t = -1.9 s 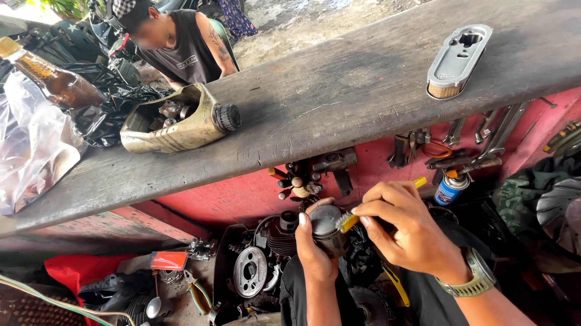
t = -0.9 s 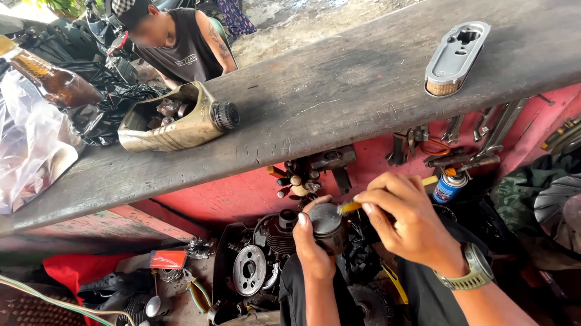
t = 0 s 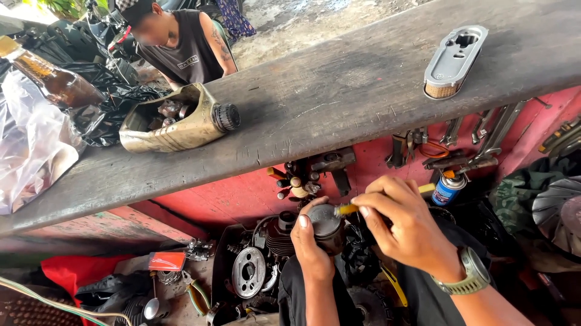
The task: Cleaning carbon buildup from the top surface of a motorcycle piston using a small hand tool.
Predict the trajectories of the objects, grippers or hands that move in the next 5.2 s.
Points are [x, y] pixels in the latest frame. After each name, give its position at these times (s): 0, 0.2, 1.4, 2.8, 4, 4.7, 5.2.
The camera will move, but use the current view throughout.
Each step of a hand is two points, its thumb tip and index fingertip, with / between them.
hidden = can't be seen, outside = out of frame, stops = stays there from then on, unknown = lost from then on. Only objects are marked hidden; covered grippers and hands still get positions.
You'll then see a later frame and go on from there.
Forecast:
small yellow-handled brush: [386, 199] [382, 206] [387, 204] [386, 212] [381, 220] [384, 217] [377, 224]
left hand: [300, 217]/[326, 200] [299, 218]/[324, 200] [335, 246]/[321, 191] [349, 217]/[317, 191] [347, 220]/[319, 196] [347, 220]/[316, 196] [342, 225]/[316, 197]
right hand: [365, 209]/[356, 206] [359, 216]/[351, 212] [364, 207]/[356, 202] [359, 213]/[353, 209] [353, 219]/[348, 215] [356, 216]/[352, 211] [351, 225]/[346, 220]

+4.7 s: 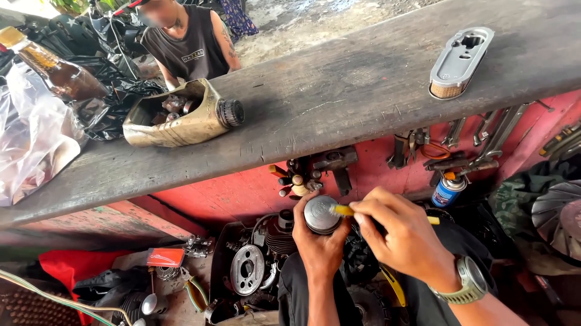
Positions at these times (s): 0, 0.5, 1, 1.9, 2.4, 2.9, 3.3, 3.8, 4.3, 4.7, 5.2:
small yellow-handled brush: [387, 216] [380, 222] [386, 219] [384, 221] [385, 216] [380, 226] [382, 224] stops
right hand: [359, 214]/[355, 209] [354, 223]/[348, 217] [358, 217]/[353, 214] [357, 220]/[351, 215] [359, 214]/[353, 208] [354, 228]/[349, 222] [355, 223]/[348, 217] [355, 223]/[349, 216] [357, 219]/[351, 214] stops

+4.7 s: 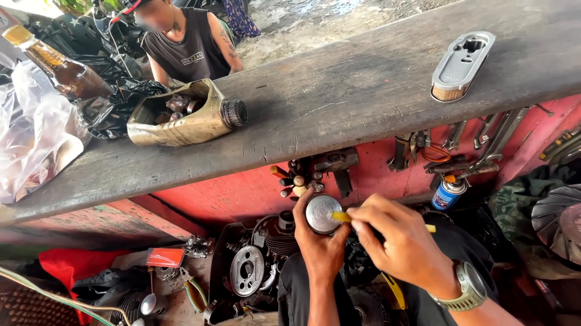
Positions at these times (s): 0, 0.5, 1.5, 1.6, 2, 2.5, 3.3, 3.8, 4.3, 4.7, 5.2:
round metal piston: [323, 215] [321, 212] [322, 214] [321, 214] [319, 212] [322, 209] [323, 209] [317, 209] [329, 213] [332, 213] [345, 216]
left hand: [346, 219]/[312, 191] [344, 216]/[312, 190] [345, 219]/[313, 200] [345, 217]/[312, 200] [343, 213]/[309, 194] [343, 214]/[312, 192] [344, 215]/[313, 192] [339, 211]/[308, 195] [349, 216]/[320, 195] [347, 221]/[321, 193] [358, 224]/[334, 195]
right hand: [357, 221]/[352, 215] [358, 217]/[354, 212] [360, 219]/[358, 210] [355, 227]/[352, 217] [354, 225]/[357, 224] [356, 226]/[355, 222] [367, 213]/[364, 209] [357, 225]/[354, 222] [371, 211]/[366, 206] [370, 212]/[366, 205] [376, 211]/[370, 206]

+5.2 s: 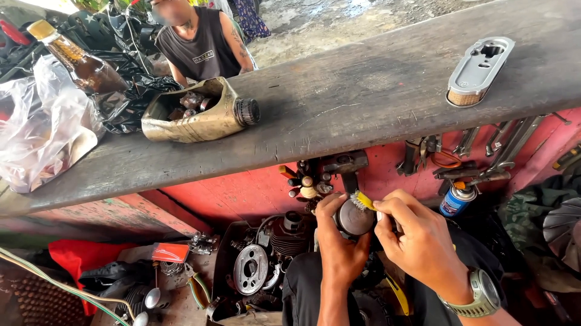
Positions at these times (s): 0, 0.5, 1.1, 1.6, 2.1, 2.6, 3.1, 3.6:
right hand: [385, 214]/[380, 209] [386, 217]/[378, 211] [388, 215]/[379, 209] [370, 230]/[364, 228] [387, 212]/[379, 206] [374, 223]/[367, 220] [381, 216]/[372, 209] [380, 216]/[372, 211]

